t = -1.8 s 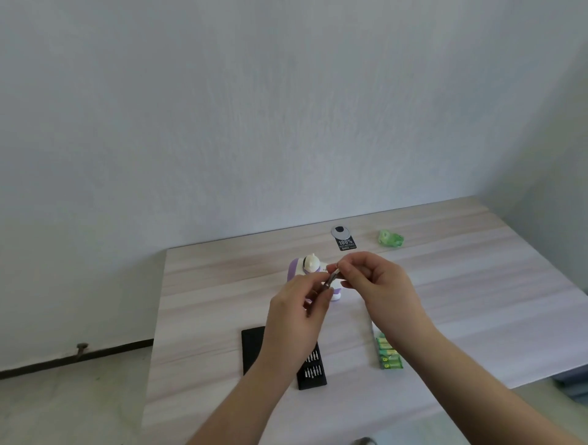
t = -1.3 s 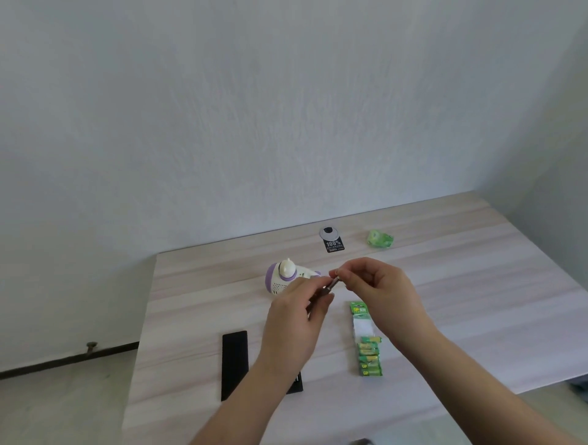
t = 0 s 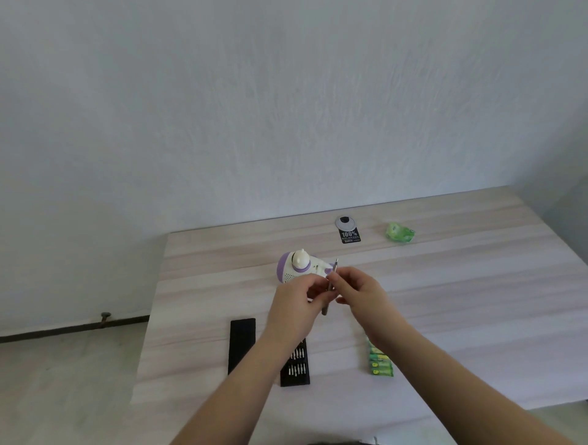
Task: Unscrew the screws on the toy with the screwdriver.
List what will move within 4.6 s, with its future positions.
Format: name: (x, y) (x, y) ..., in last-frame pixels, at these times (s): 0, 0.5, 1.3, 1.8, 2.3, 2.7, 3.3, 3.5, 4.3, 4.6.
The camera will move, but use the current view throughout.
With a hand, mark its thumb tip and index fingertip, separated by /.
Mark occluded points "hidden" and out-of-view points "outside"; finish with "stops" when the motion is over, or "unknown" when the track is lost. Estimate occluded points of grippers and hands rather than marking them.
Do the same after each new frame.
silver precision screwdriver: (330, 287) (339, 276) (340, 265) (335, 265) (334, 266) (329, 261) hidden hidden hidden hidden
white and purple toy bubble gun: (303, 269) (311, 276) (318, 278) stops
left hand: (335, 290)/(334, 290) (287, 259)/(282, 251) (314, 287)/(305, 247) stops
right hand: (329, 274)/(323, 281) (339, 264)/(327, 268) (328, 266)/(332, 263) (327, 265)/(330, 266) (325, 265)/(328, 267) (325, 261)/(326, 261) (313, 248)/(317, 247) (316, 245)/(318, 243) (318, 248)/(315, 244) (319, 254)/(310, 241)

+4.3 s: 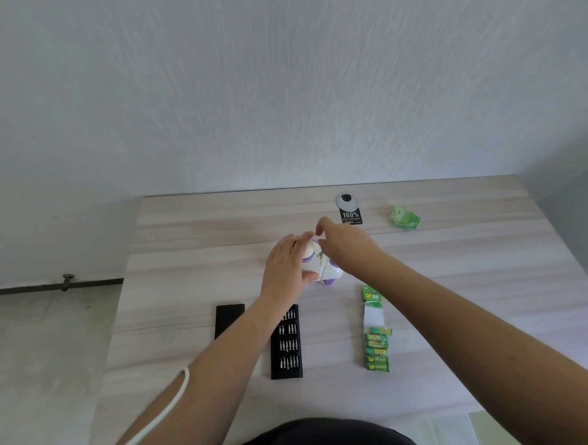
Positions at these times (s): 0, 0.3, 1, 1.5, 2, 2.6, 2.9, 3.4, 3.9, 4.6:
right hand: (326, 237)/(322, 231) (327, 244)/(317, 227) (329, 242)/(319, 228) (325, 243)/(329, 242) (323, 244)/(328, 241) (332, 248)/(330, 240) (327, 248)/(319, 237) (332, 241)/(325, 235) (340, 251)/(332, 243) (335, 250)/(324, 247)

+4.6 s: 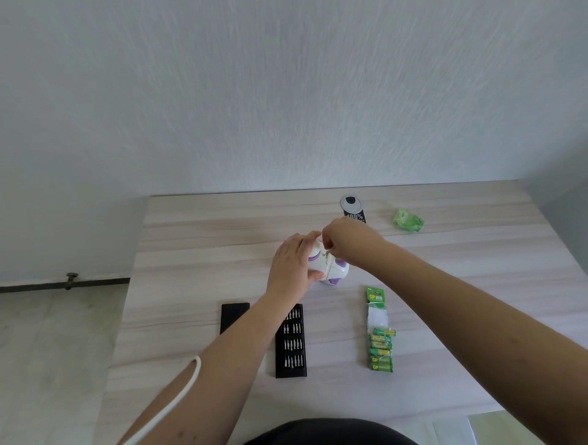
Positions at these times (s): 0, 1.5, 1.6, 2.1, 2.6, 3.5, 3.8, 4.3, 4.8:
silver precision screwdriver: hidden (331, 250) (331, 249) (328, 248) (327, 245) (349, 316) (338, 329) (323, 332) (323, 330)
left hand: (320, 277)/(315, 235) (319, 275)/(315, 234) (319, 276)/(315, 234) (318, 277)/(315, 234) (318, 277)/(315, 234) (321, 275)/(306, 229) (300, 313)/(301, 307) (284, 354)/(275, 340) (275, 349)/(274, 340)
right hand: (341, 250)/(329, 247) (327, 253)/(327, 255) (329, 253)/(327, 255) (330, 256)/(333, 257) (331, 254)/(333, 253) (340, 318)/(338, 323) (332, 333)/(330, 337) (321, 335)/(319, 340) (322, 333)/(318, 340)

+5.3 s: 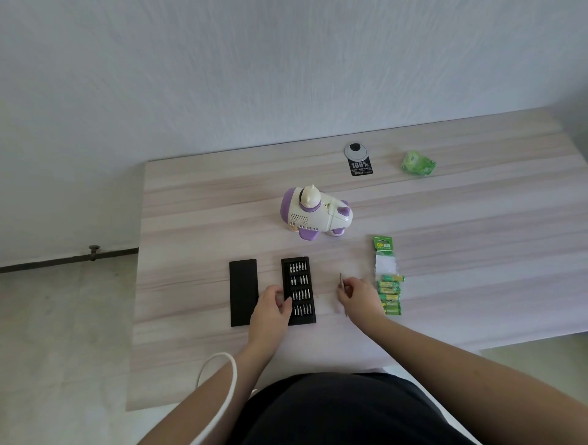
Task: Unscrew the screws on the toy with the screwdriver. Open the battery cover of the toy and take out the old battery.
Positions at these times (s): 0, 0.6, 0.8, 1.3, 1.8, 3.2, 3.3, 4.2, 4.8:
silver precision screwdriver: (343, 284) (329, 295) stops
white and purple toy bubble gun: (315, 212) (315, 212) (315, 212) (315, 212) (315, 212) (318, 214) (319, 213) (334, 227) (305, 218)
left hand: (288, 298)/(283, 292) (290, 296)/(283, 290) (290, 296)/(283, 291) (294, 297)/(286, 300) (313, 277)/(311, 276) (319, 223)/(306, 188) (319, 223)/(305, 191) (317, 188)/(315, 190) (307, 216)/(308, 196)
right hand: (340, 286)/(341, 289) (334, 292)/(340, 287) (335, 293)/(340, 290) (362, 303)/(366, 298) (374, 274)/(370, 273) (328, 201)/(323, 192) (328, 201)/(321, 193) (332, 198)/(323, 206) (329, 213)/(323, 201)

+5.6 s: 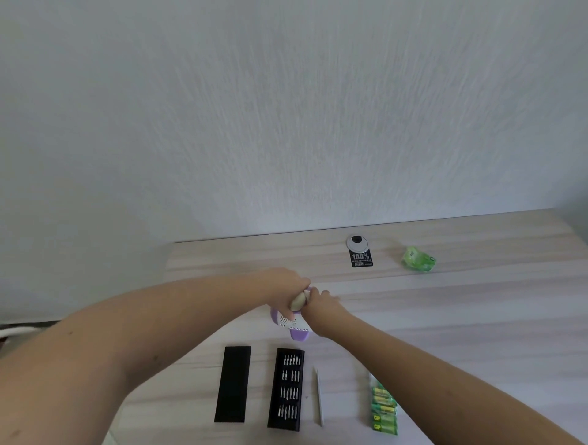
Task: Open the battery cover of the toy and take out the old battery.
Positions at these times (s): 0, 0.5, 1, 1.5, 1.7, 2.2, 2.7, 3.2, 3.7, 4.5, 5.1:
white and purple toy bubble gun: (294, 316) (293, 314) (295, 314) (301, 314) (305, 314) (309, 313) (306, 312) (306, 313) (308, 314) hidden hidden
white and purple battery cover: hidden hidden hidden (318, 302) (331, 297) (381, 324) (419, 336) (421, 336) (415, 335) hidden hidden
left hand: (290, 315)/(296, 292) (289, 315)/(301, 287) (282, 324)/(295, 295) stops
right hand: (322, 312)/(312, 300) (322, 312)/(311, 302) (317, 316)/(307, 286) (318, 300)/(320, 302) (332, 302)/(332, 300) (387, 310)/(376, 311) (428, 339)/(424, 336) (425, 348)/(423, 344) (416, 325)/(413, 319) unknown

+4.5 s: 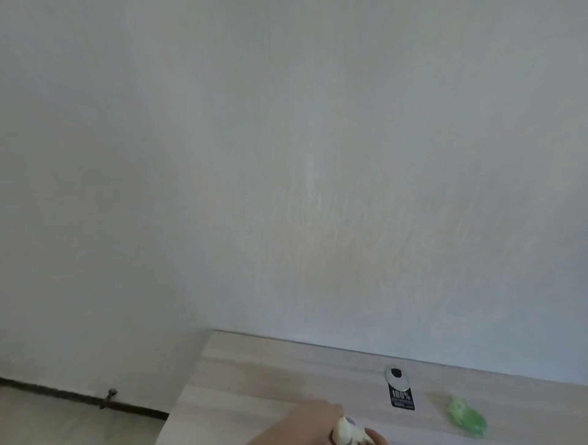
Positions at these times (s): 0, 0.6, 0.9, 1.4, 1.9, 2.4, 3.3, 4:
white and purple toy bubble gun: hidden hidden (344, 440) (337, 398) (330, 374) (344, 365) (350, 364) (326, 344)
bunch of old green batteries: hidden hidden hidden (367, 400) hidden hidden hidden (343, 401)

